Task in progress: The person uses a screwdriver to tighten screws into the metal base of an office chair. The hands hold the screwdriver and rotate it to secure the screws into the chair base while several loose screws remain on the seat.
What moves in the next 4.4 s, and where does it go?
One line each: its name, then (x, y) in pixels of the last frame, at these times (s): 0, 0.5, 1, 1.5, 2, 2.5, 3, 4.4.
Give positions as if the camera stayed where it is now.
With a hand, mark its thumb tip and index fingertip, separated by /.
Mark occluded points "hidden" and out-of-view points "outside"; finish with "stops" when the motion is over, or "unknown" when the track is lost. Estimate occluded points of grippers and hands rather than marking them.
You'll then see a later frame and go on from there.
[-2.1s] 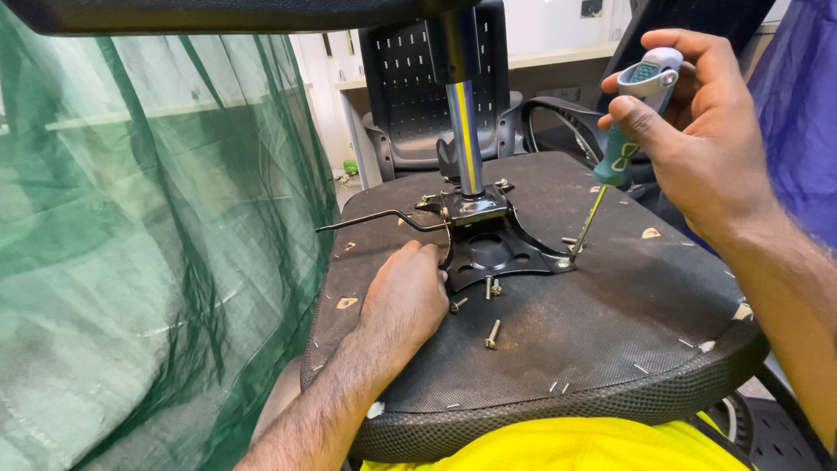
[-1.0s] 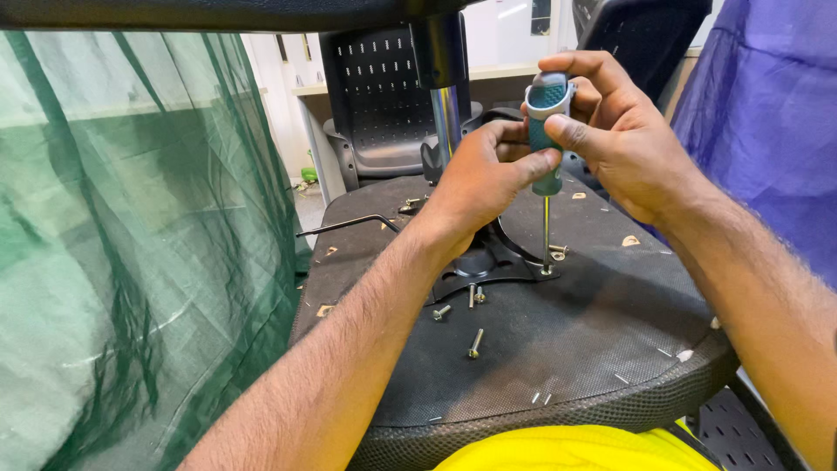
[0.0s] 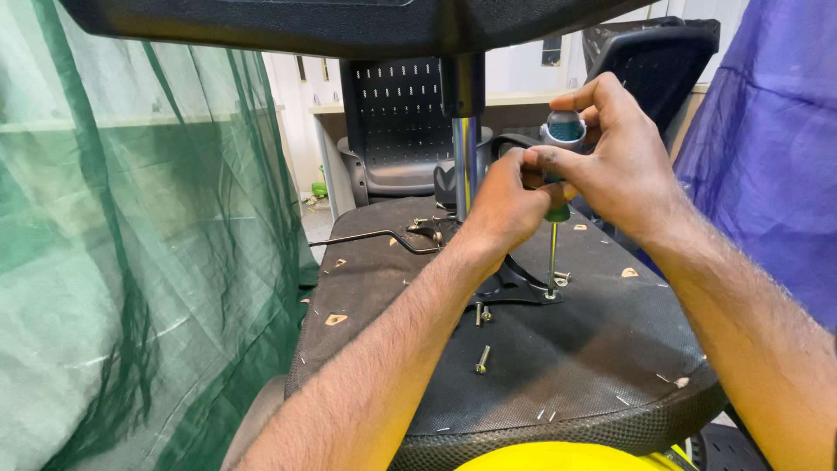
green and grey screwdriver: (558, 196) (570, 197) (572, 199) (568, 198) (577, 197) (571, 199) stops
left hand: (573, 184)/(559, 168) (585, 173)/(573, 161) (600, 190)/(550, 173) (590, 180)/(574, 164) (610, 176)/(576, 159) (609, 186)/(554, 170) (595, 177)/(572, 163) (590, 175)/(572, 156)
right hand: (535, 157)/(566, 110) (588, 144)/(585, 109) (554, 150)/(591, 117) (589, 135)/(580, 116) (583, 125)/(589, 113) (568, 140)/(582, 119) (585, 134)/(580, 117) (585, 126)/(579, 111)

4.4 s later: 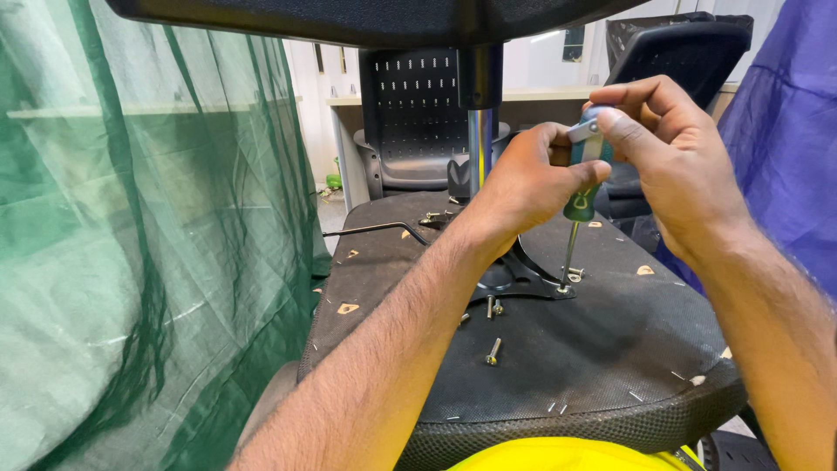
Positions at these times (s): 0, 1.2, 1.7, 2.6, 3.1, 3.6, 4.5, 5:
left hand: (607, 167)/(589, 147) (602, 164)/(589, 146) (618, 182)/(567, 159) (627, 168)/(587, 147) (621, 176)/(574, 154) (605, 164)/(594, 143) (620, 170)/(587, 150) (611, 160)/(600, 134)
right hand: (603, 115)/(598, 100) (603, 120)/(599, 98) (590, 122)/(608, 102) (598, 122)/(605, 102) (589, 127)/(615, 103) (618, 114)/(606, 97) (602, 105)/(609, 93) (621, 112)/(612, 95)

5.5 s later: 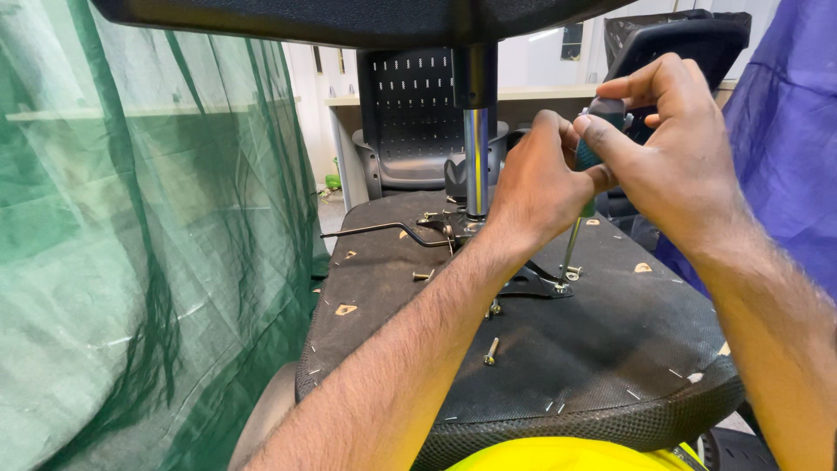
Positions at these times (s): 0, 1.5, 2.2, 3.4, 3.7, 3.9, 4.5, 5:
left hand: (625, 175)/(567, 152) (602, 164)/(579, 144) (598, 160)/(582, 142) (622, 174)/(579, 152) (602, 169)/(585, 150) (616, 175)/(575, 157) (604, 165)/(585, 142) (619, 164)/(582, 145)
right hand: (581, 117)/(610, 88) (597, 96)/(593, 90) (611, 98)/(602, 91) (599, 114)/(603, 97) (617, 107)/(601, 98) (590, 124)/(598, 103) (603, 106)/(600, 94) (592, 119)/(596, 94)

